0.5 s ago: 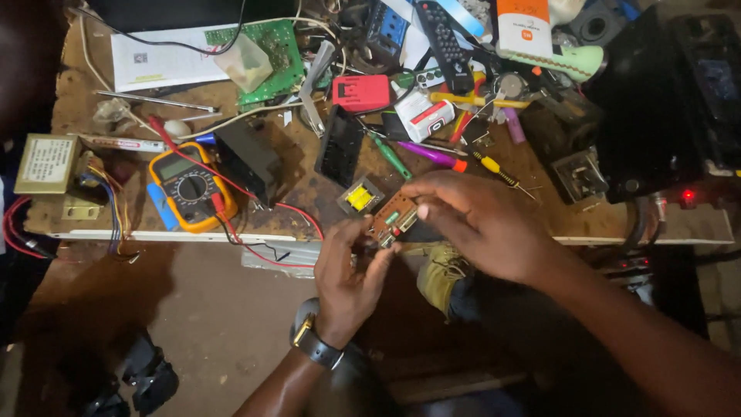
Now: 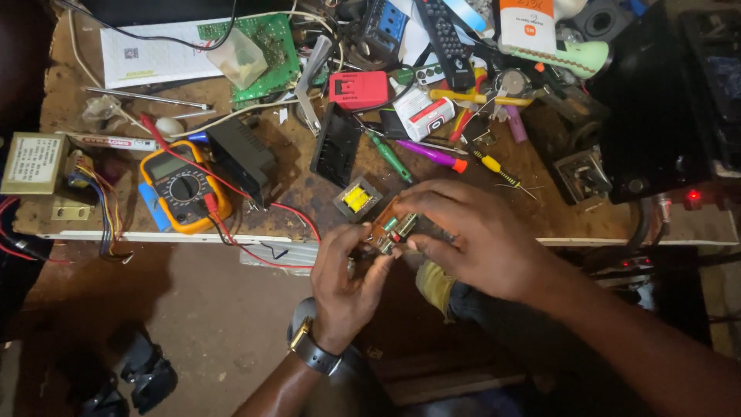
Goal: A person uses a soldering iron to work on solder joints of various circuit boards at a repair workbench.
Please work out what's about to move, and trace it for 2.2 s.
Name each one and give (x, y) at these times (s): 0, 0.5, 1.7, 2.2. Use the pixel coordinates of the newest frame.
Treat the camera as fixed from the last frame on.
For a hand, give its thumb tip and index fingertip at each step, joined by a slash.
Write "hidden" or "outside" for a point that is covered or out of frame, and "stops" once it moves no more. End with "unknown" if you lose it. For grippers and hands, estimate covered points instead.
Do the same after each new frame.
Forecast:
small brown circuit board: (391, 227) (390, 229) (390, 241) (392, 242)
left hand: (388, 255)/(368, 229) (390, 256)/(368, 231) (391, 267)/(365, 242) (405, 273)/(366, 253)
right hand: (413, 238)/(395, 210) (402, 241)/(393, 207) (402, 249)/(392, 223) (408, 251)/(395, 226)

